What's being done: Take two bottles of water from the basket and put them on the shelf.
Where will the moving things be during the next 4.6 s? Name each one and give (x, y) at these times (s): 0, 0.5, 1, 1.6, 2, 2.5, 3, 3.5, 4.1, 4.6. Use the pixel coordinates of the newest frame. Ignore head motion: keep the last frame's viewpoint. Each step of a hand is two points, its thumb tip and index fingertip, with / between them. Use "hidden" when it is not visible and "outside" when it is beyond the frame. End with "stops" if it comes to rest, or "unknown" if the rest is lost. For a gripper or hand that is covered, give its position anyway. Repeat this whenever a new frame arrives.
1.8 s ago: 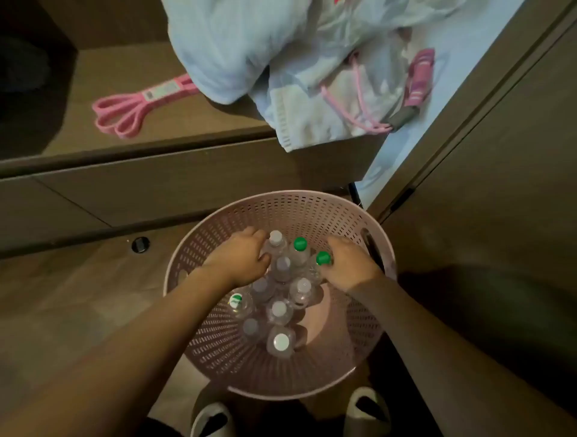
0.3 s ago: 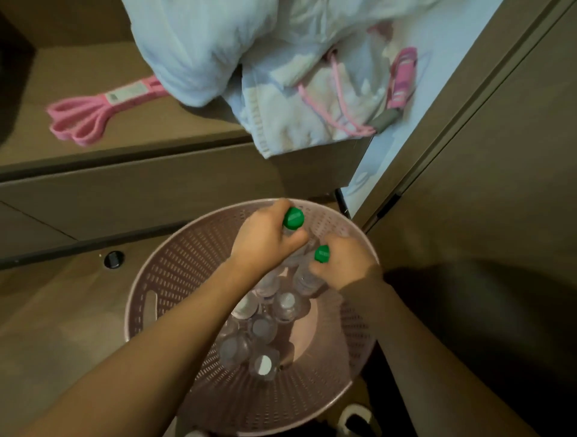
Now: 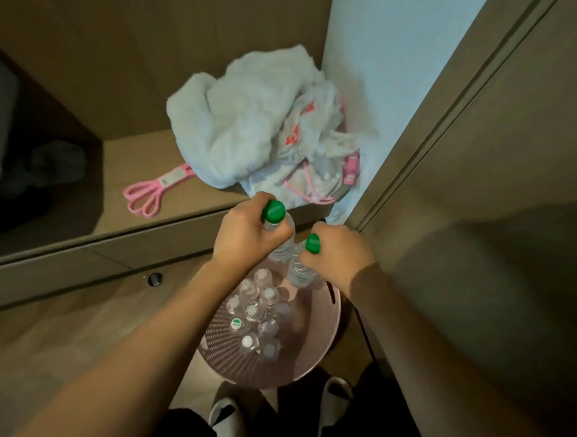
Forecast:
clear water bottle with green cap: (304, 264) outside hidden hidden hidden hidden hidden hidden hidden hidden
right hand: (303, 251)/(320, 247) outside unknown

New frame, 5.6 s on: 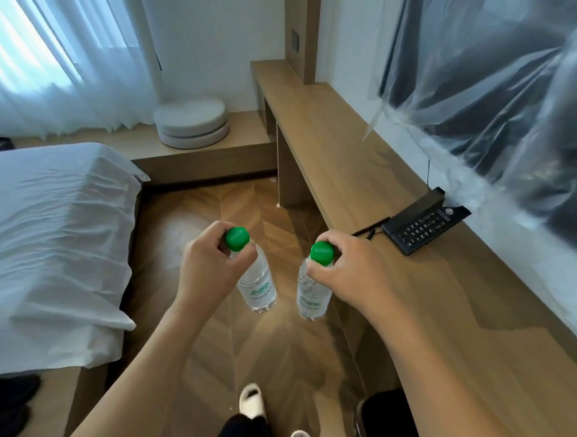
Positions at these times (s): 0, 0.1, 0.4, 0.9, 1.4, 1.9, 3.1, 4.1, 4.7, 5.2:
clear water bottle with green cap: (254, 275) (249, 251) (225, 183) (212, 132) (217, 89) (234, 66) (312, 60) (314, 71) stops
clear water bottle with green cap: (315, 285) (307, 263) (269, 188) (245, 137) (240, 92) (253, 72) (319, 68) (326, 72) stops
left hand: (251, 244)/(243, 240) (244, 217)/(238, 213) (223, 153)/(217, 148) (208, 101)/(204, 97) (214, 63)/(210, 60) (233, 45)/(231, 42) (314, 44)/(314, 41) (316, 54)/(317, 53) (305, 42)/(310, 38) (303, 44)/(311, 42)
right hand: (308, 265)/(316, 260) (297, 234)/(306, 232) (263, 165)/(270, 163) (238, 113)/(243, 113) (236, 75)/(240, 74) (251, 59)/(254, 56) (320, 55)/(322, 56) (327, 58)/(336, 59) (312, 45)/(324, 43) (297, 46)/(308, 42)

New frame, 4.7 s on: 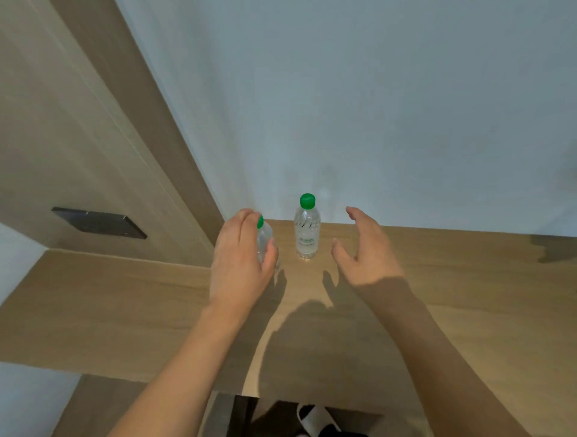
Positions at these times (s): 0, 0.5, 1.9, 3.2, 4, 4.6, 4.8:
left hand: (268, 240)/(255, 217) (387, 280)/(382, 248) unknown
right hand: (335, 238)/(349, 205) (498, 341)/(537, 300) unknown

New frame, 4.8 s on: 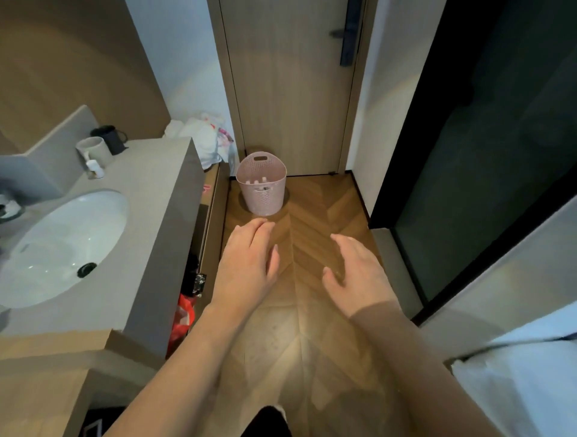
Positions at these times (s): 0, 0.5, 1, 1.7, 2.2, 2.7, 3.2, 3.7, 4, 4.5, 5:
left hand: (273, 247)/(269, 225) (270, 135)/(268, 124) (288, 94)/(286, 89) (276, 67)/(273, 64) (247, 64)/(243, 62) (241, 85)/(233, 83) (256, 131)/(249, 133) (260, 178)/(255, 179) (267, 179)/(264, 182) (269, 183)/(265, 187) (268, 178)/(266, 182)
right hand: (326, 265)/(331, 231) (302, 144)/(306, 127) (314, 100)/(317, 88) (296, 65)/(296, 60) (266, 60)/(262, 55) (253, 77)/(243, 75) (260, 124)/(253, 124) (264, 173)/(258, 175) (263, 178)/(257, 180) (265, 182)/(258, 184) (266, 177)/(259, 179)

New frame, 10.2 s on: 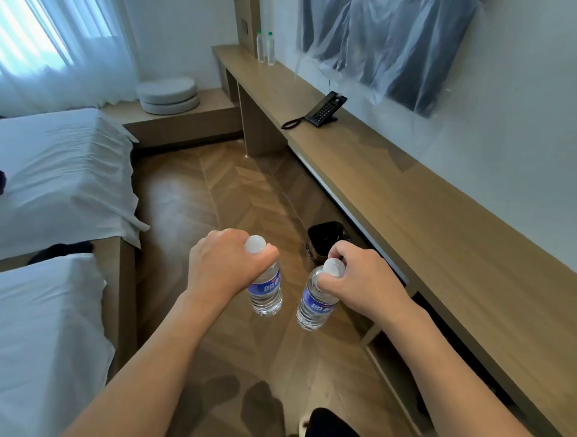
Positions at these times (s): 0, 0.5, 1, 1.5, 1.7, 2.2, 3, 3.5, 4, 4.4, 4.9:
water bottle with blue label and white cap: (264, 282) (247, 167) (223, 116) (204, 82) (202, 75) (202, 53) (193, 32) (205, 23) (221, 21) (235, 31) (240, 35)
water bottle with blue label and white cap: (319, 297) (281, 177) (254, 126) (228, 88) (227, 84) (221, 58) (211, 39) (221, 33) (231, 29) (240, 34) (244, 36)
left hand: (267, 247)/(240, 262) (245, 149)/(228, 158) (221, 103)/(207, 108) (202, 70)/(192, 78) (201, 64)/(193, 69) (201, 43)/(196, 49) (195, 24)/(189, 28) (206, 18)/(200, 19) (224, 17)/(217, 16) (238, 28)/(233, 28) (244, 33)/(239, 32)
right hand: (321, 276)/(331, 269) (279, 167)/(287, 164) (250, 117)/(257, 114) (227, 81)/(233, 80) (223, 77)/(229, 76) (220, 54)/(225, 53) (211, 35)/(215, 35) (223, 30)/(226, 30) (233, 27)/(235, 26) (242, 32)/(244, 32) (245, 34)/(249, 34)

